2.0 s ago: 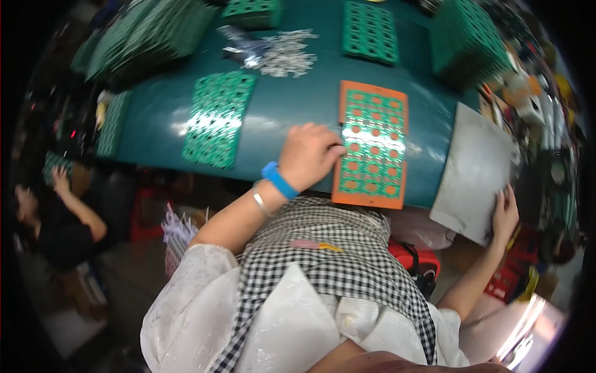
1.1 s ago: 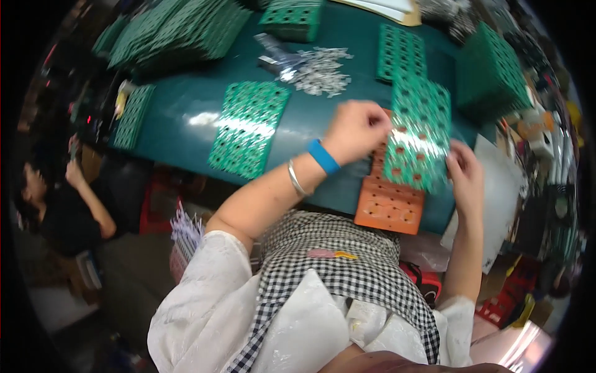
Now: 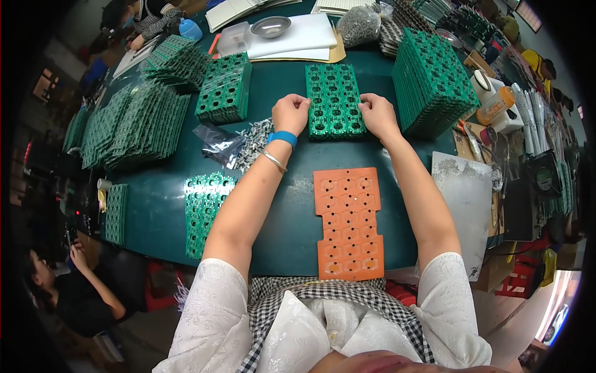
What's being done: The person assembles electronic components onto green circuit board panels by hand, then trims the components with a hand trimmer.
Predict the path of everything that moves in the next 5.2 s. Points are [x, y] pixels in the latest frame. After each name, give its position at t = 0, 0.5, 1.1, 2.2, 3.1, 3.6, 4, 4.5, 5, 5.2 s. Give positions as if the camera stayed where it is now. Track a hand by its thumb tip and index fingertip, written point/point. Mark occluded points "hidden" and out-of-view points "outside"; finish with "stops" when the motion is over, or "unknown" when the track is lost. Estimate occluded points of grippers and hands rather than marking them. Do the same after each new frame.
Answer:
green circuit board panel: [333, 99] [333, 99] [333, 101] [329, 130] stops
green circuit board panel: [202, 210] [202, 210] [202, 210] [202, 210] [207, 211] [362, 222] [356, 223] [353, 223] stops
small white electronic component: hidden hidden hidden hidden hidden hidden hidden [311, 197] [330, 207] [338, 213]
left hand: [310, 100]/[305, 103] [307, 100]/[304, 103] [305, 101]/[303, 104] [254, 133]/[247, 123] [185, 219]/[185, 218] [281, 184]/[272, 174] [277, 175]/[270, 176] [308, 199]/[304, 202] [326, 205]/[331, 205] [325, 204]/[328, 202]
right hand: [361, 104]/[363, 98] [359, 104]/[360, 98] [358, 105]/[360, 100] [372, 156]/[371, 120] [370, 262]/[366, 236] [376, 207]/[391, 171] [370, 209]/[379, 177] [340, 201]/[347, 173] [342, 206]/[337, 195] [346, 208]/[348, 201]

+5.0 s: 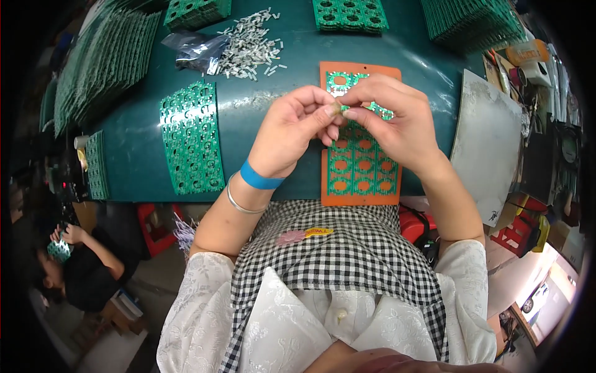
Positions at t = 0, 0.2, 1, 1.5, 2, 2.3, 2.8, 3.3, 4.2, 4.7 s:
small white electronic component: [340, 109] [351, 118] [348, 72] [342, 74] hidden hidden hidden hidden hidden hidden
left hand: [335, 107]/[341, 107] [333, 106]/[336, 104] [293, 66]/[290, 65] [313, 89]/[315, 84] [321, 95]/[323, 80] [271, 71]/[263, 68] [296, 83]/[293, 81] [304, 86]/[310, 90] [321, 101]/[328, 98] [338, 127]/[346, 125]
right hand: [357, 110]/[350, 94] [361, 112]/[365, 104] [352, 72]/[358, 68] [347, 75]/[351, 67] [340, 91]/[345, 86] [356, 84]/[361, 80] [355, 87]/[359, 84] [350, 87]/[356, 85] [338, 104]/[344, 98] [352, 124]/[358, 119]

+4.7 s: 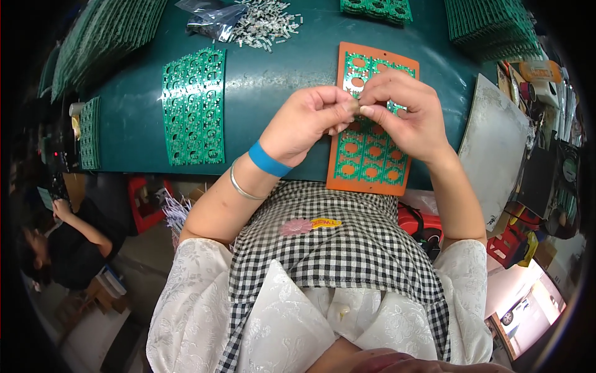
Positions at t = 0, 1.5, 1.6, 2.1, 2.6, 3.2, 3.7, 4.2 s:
left hand: [353, 107]/[361, 107] [327, 106]/[333, 94] [327, 109]/[333, 100] [330, 107]/[334, 92] [329, 111]/[338, 88] [289, 53]/[285, 48] [301, 70]/[297, 68] [301, 89]/[302, 83]
right hand: [368, 105]/[375, 101] [364, 91]/[368, 86] [364, 90]/[367, 85] [362, 98]/[367, 89] [361, 119]/[364, 112] [367, 112]/[372, 111] [364, 111]/[368, 106] [363, 112]/[367, 106]

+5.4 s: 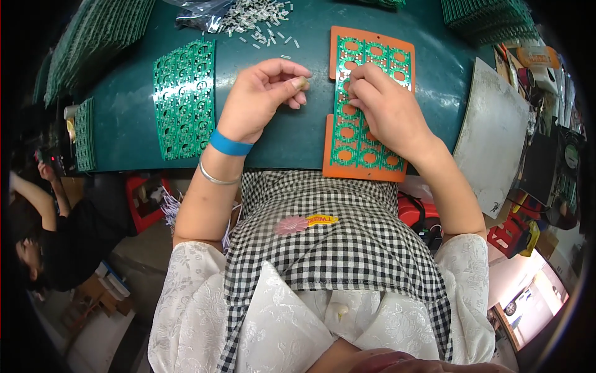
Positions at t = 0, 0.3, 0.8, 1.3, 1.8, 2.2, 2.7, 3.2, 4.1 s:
left hand: [301, 82]/[310, 73] [306, 84]/[315, 75] [301, 78]/[315, 72] [304, 83]/[318, 75] [309, 91]/[322, 82] [306, 88]/[320, 79] [310, 88]/[317, 75] [314, 99]/[322, 85] [314, 97]/[325, 78]
right hand: [356, 100]/[360, 92] [360, 100]/[360, 91] [361, 97]/[362, 90] [361, 96]/[363, 90] [358, 92]/[363, 88] [361, 95]/[364, 90] [359, 96]/[362, 89] [355, 101]/[359, 89] [364, 109]/[369, 102]

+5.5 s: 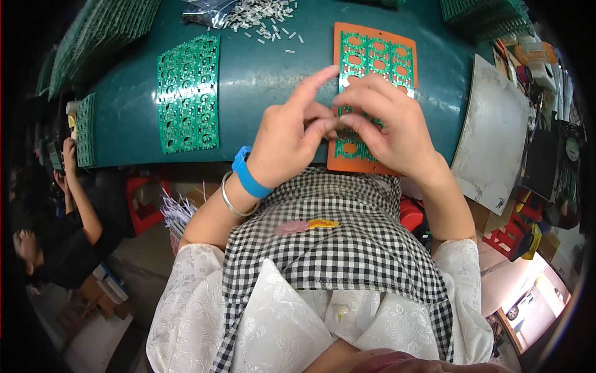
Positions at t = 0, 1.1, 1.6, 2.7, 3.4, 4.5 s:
left hand: [329, 120]/[334, 68] [294, 49]/[289, 44] [335, 72]/[337, 66] [379, 91]/[375, 90] [250, 45]/[244, 43] [281, 39]/[273, 36]
right hand: [355, 119]/[354, 107] [368, 139]/[373, 134] [369, 132]/[368, 119] [396, 76]/[398, 80] [386, 46]/[391, 46] [382, 44]/[387, 40]

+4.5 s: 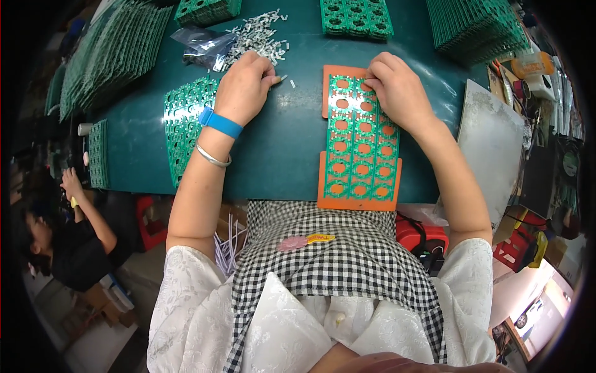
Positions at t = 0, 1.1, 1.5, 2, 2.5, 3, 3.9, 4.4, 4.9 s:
left hand: [275, 79]/[268, 75] [331, 121]/[345, 112] [340, 133]/[348, 130] [298, 109]/[302, 94] [275, 82]/[273, 63] [209, 69]/[206, 61] [80, 167]/[85, 165] [93, 161]/[110, 155] [91, 154]/[87, 148]
right hand: [370, 79]/[375, 75] [351, 129]/[348, 117] [355, 149]/[355, 139] [389, 100]/[393, 98] [377, 94]/[382, 91] [375, 93]/[380, 90] [379, 95]/[377, 89] [382, 94]/[379, 89] [372, 100]/[373, 90]

